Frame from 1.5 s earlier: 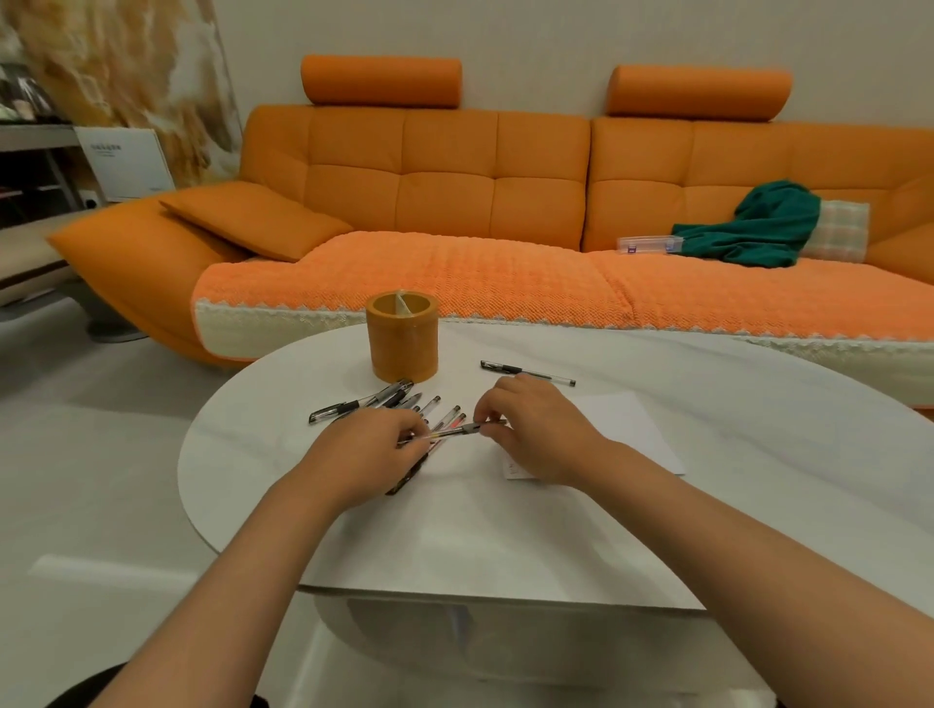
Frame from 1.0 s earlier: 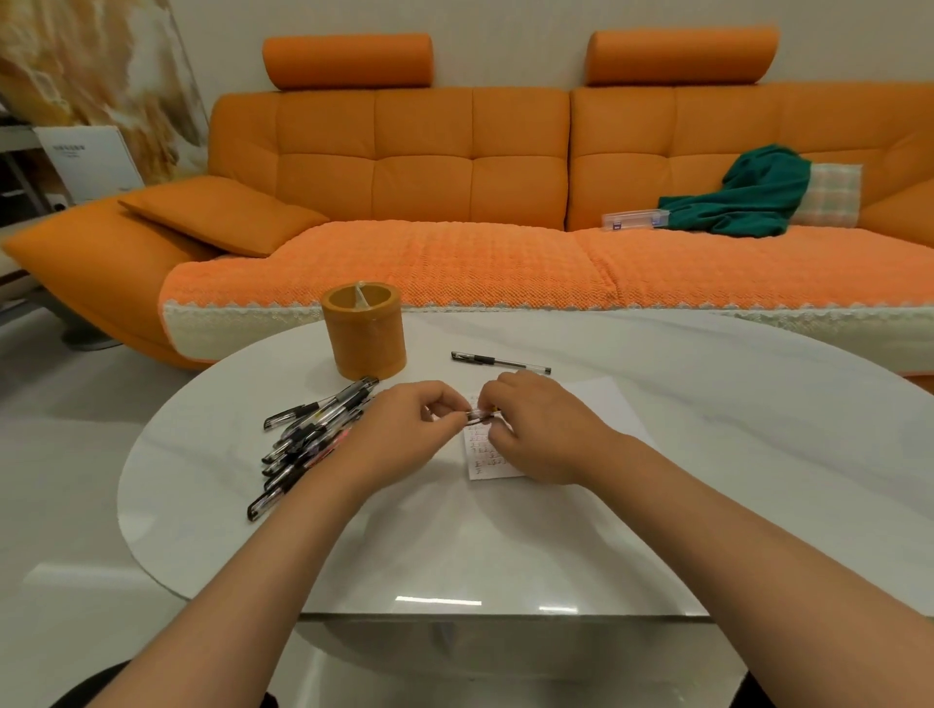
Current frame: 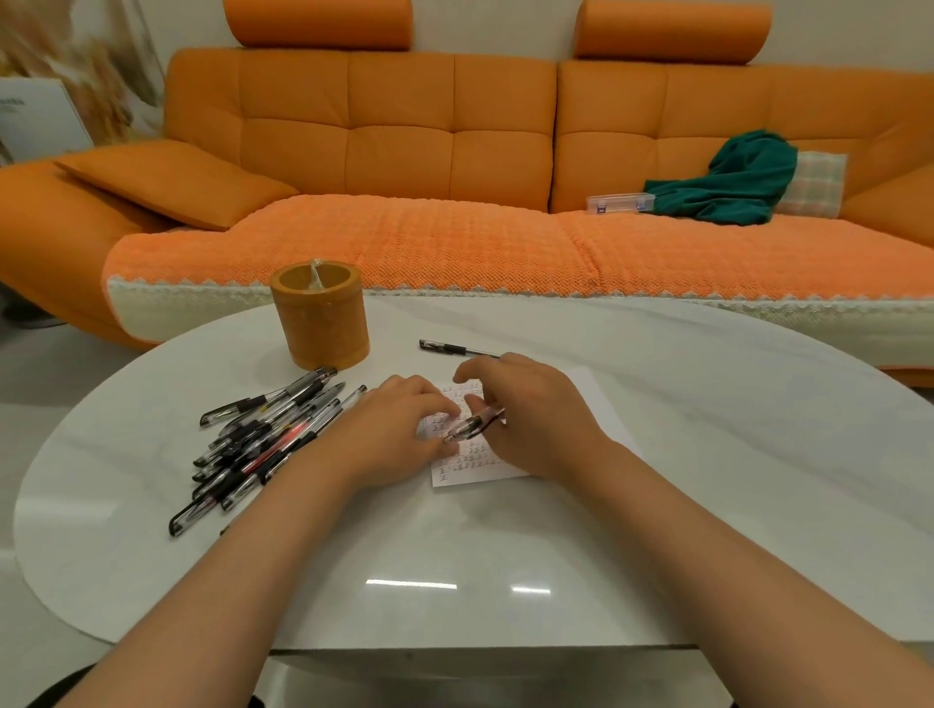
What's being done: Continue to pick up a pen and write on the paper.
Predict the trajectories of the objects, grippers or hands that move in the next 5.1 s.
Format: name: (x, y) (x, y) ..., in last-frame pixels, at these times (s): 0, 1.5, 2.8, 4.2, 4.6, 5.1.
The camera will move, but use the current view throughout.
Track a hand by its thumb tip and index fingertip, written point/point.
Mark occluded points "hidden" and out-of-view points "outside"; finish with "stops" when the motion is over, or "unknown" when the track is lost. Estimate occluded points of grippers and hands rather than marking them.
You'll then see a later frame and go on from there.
clear gel pen with yellow mark: (476, 425) (534, 436) (536, 440) (539, 426) (466, 426) (456, 418)
left hand: (463, 438)/(465, 402) (455, 455)/(462, 408) (455, 459)/(461, 408) (440, 435)/(446, 404) (360, 422)/(354, 410) (372, 425)/(358, 422)
right hand: (479, 396)/(464, 377) (455, 467)/(477, 467) (458, 470)/(478, 470) (487, 410)/(464, 417) (426, 441)/(476, 442) (399, 419)/(458, 429)

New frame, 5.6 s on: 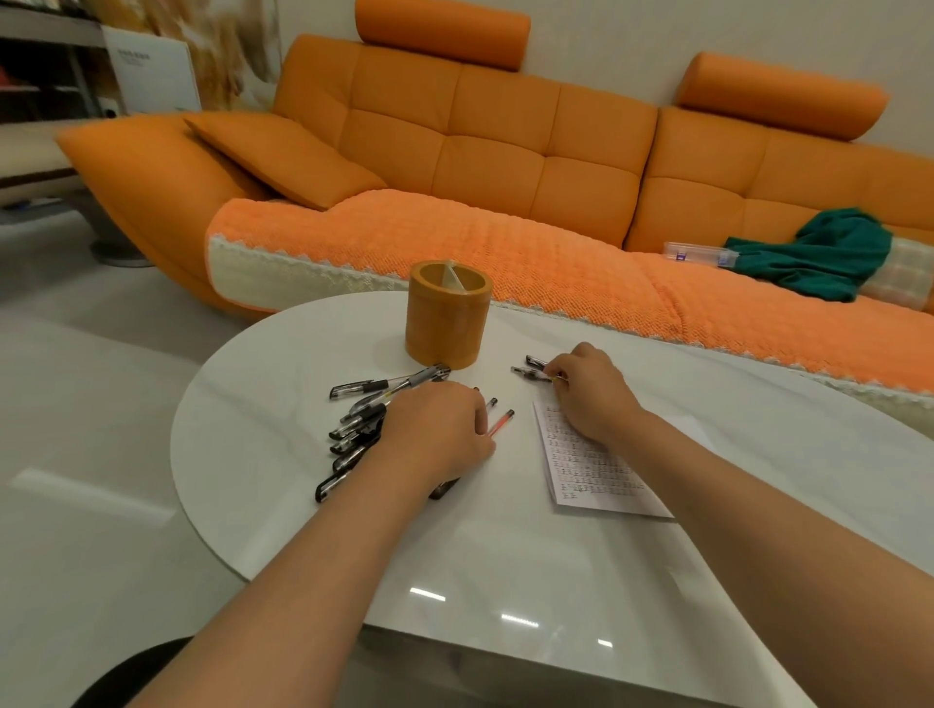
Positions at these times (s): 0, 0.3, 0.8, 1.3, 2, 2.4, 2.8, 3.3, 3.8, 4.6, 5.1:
clear gel pen with yellow mark: (539, 375) (541, 376) (569, 386) stops
red gel pen with black grip: (489, 435) (501, 432) (546, 428) (567, 436) (618, 454) (638, 460) (628, 451) (626, 475) (662, 475) (657, 484) (659, 488)
clear pen cap with black clip: hidden hidden hidden (518, 428) (580, 440) (582, 445) (561, 455) (554, 454) stops
left hand: (496, 430)/(485, 427) (495, 429)/(482, 432) (547, 422)/(536, 423) (547, 434)/(545, 425) (598, 446)/(595, 439) (591, 449)/(586, 446) (559, 444)/(556, 440) (578, 468)/(574, 430) (576, 479)/(572, 433) stops
right hand: (561, 375)/(548, 368) (561, 372)/(551, 353) (568, 415)/(549, 413) (620, 434)/(598, 429) (602, 449)/(586, 450) (595, 444)/(580, 448) (623, 450)/(607, 436) (622, 442)/(592, 395) (604, 495)/(609, 490) (591, 500)/(614, 497) (593, 499)/(613, 500)

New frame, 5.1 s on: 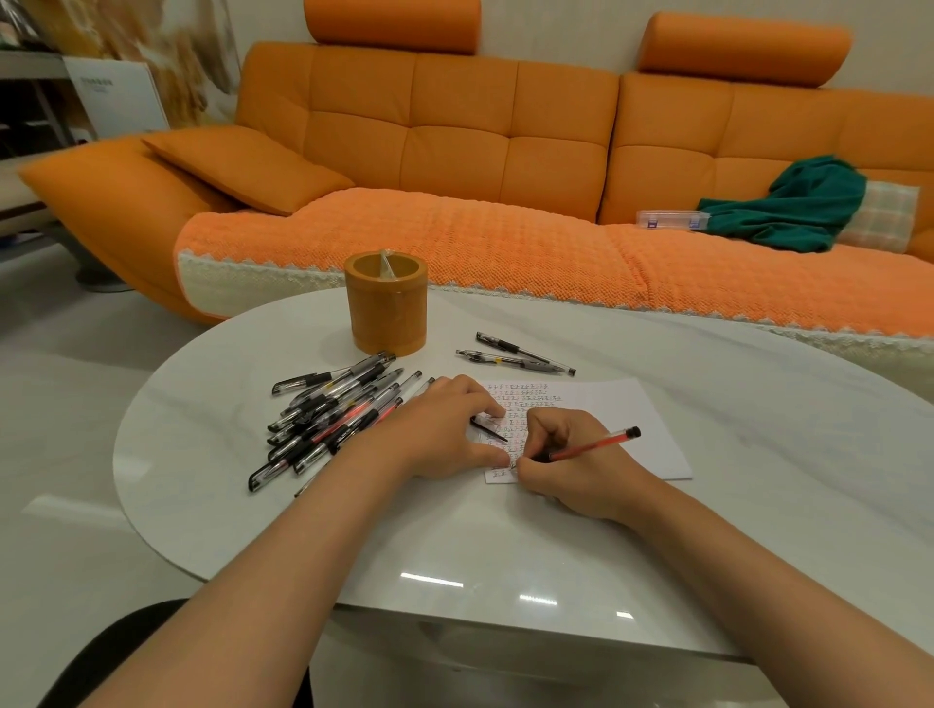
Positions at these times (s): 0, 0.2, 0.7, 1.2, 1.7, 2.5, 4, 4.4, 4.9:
red gel pen with black grip: (582, 448) (584, 448) (583, 448) (583, 448) (587, 423) (550, 408) (507, 402) (490, 363) (483, 359)
black gel pen: hidden hidden hidden hidden hidden hidden (424, 392) (426, 384) (451, 371)
clear pen cap with black clip: (487, 429) (488, 429) (488, 429) (488, 430) (487, 428) (497, 411) (480, 396) (462, 362) (459, 354)
left hand: (512, 453)/(509, 406) (511, 454)/(510, 406) (511, 452)/(510, 405) (512, 454)/(509, 406) (510, 451)/(508, 408) (489, 405)/(493, 397) (407, 393)/(410, 387) (410, 387)/(411, 392) (433, 372)/(445, 365)
right hand: (521, 465)/(539, 463) (524, 468)/(540, 464) (523, 465)/(539, 464) (523, 472)/(542, 467) (535, 425)/(526, 420) (556, 405)/(535, 395) (520, 408)/(498, 394) (500, 357)/(476, 351) (496, 348)/(486, 345)

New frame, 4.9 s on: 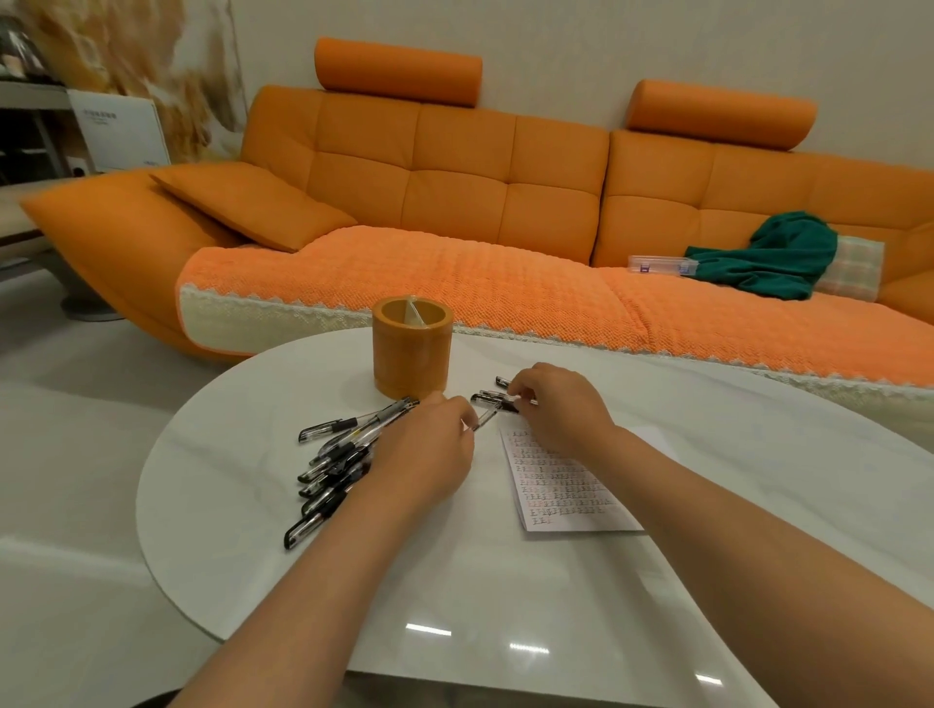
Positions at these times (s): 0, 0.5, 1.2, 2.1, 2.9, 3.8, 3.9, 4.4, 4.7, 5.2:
red gel pen with black grip: (505, 404) (524, 408) stops
black gel pen: (483, 419) (529, 444) (546, 468) (583, 476) (591, 451) (615, 492) (621, 493) (622, 503) (622, 506) (628, 509)
clear pen cap with black clip: hidden hidden (517, 465) (547, 468) (520, 474) (510, 481) stops
left hand: (467, 420)/(477, 413) (521, 440)/(522, 427) (540, 475)/(548, 458) (556, 469)/(562, 467) (526, 471)/(525, 462) (540, 507)/(533, 467) (540, 509)/(533, 468) stops
right hand: (522, 395)/(511, 392) (548, 435)/(534, 433) (568, 464)/(547, 456) (562, 468)/(554, 483) (605, 453)/(568, 456) (561, 519)/(567, 517) (565, 519)/(574, 517) (556, 523)/(575, 526) stops

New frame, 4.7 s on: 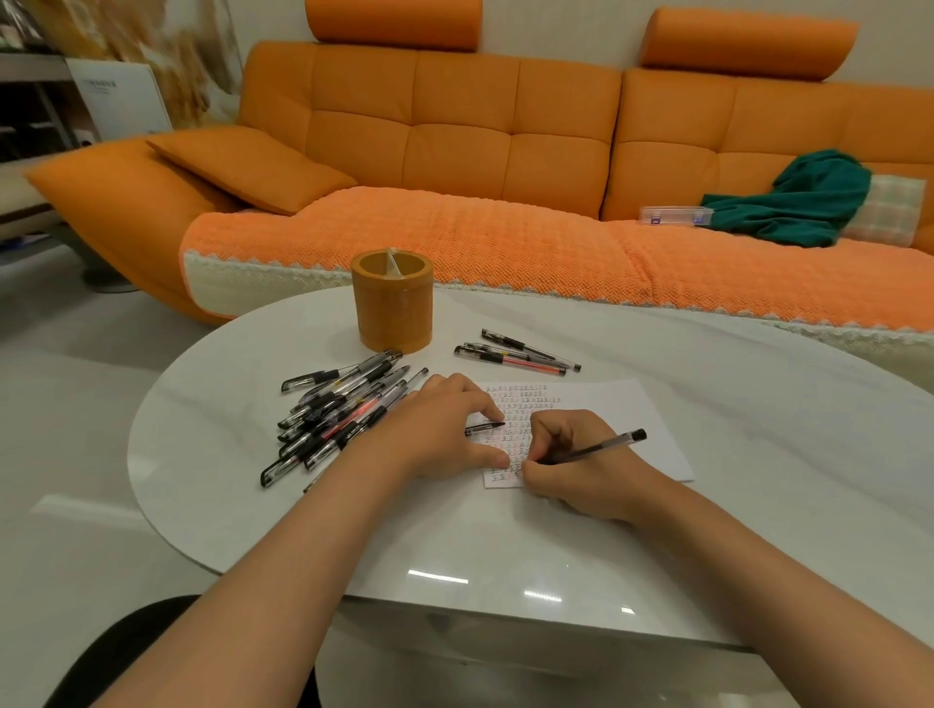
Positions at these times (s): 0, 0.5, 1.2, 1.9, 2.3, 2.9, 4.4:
black gel pen: (590, 448) (595, 450) (594, 450) (597, 429) (579, 420) (554, 407) (510, 373)
clear pen cap with black clip: (485, 426) (484, 426) (485, 427) (483, 426) (480, 425) (503, 412) (484, 368)
left hand: (511, 458)/(507, 415) (511, 459)/(507, 415) (511, 458)/(507, 415) (512, 456)/(507, 414) (497, 428)/(498, 398) (491, 401)/(501, 404) (423, 394)/(440, 385)
right hand: (526, 468)/(544, 466) (527, 470)/(545, 470) (525, 470)/(545, 471) (534, 437)/(542, 438) (575, 390)/(537, 365) (553, 405)/(531, 398) (524, 375)/(496, 358)

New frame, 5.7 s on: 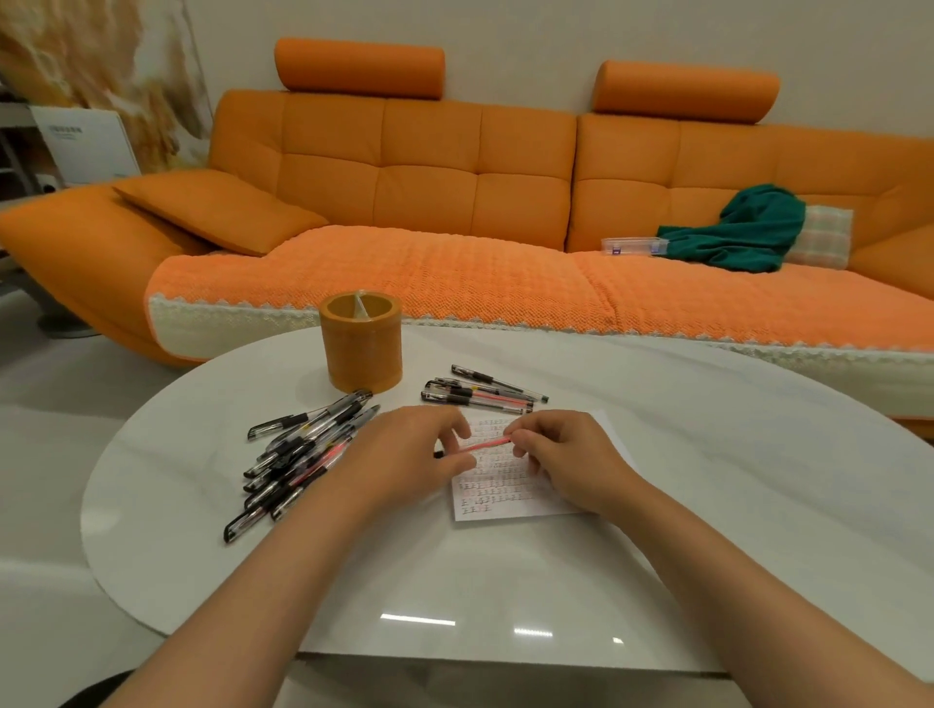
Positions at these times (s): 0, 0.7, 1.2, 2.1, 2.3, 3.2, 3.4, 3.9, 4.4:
red gel pen with barcode label: (476, 447) (506, 450) (522, 457) (523, 460) (523, 445) (560, 462) (561, 469) (562, 480) (566, 486)
clear pen cap with black clip: hidden (472, 448) (492, 454) (482, 460) (465, 466) stops
left hand: (478, 453)/(473, 434) (497, 449)/(500, 434) (488, 456)/(492, 451) (473, 452)/(472, 449) (457, 458)/(460, 450) (480, 481)/(483, 439) (487, 493)/(483, 439) stops
right hand: (516, 428)/(503, 437) (514, 442)/(501, 447) (512, 453)/(513, 466) (511, 451)/(493, 429) (542, 454)/(515, 452) (511, 485)/(505, 474) (506, 499)/(514, 498) (503, 504)/(515, 503) (505, 506)/(519, 505)

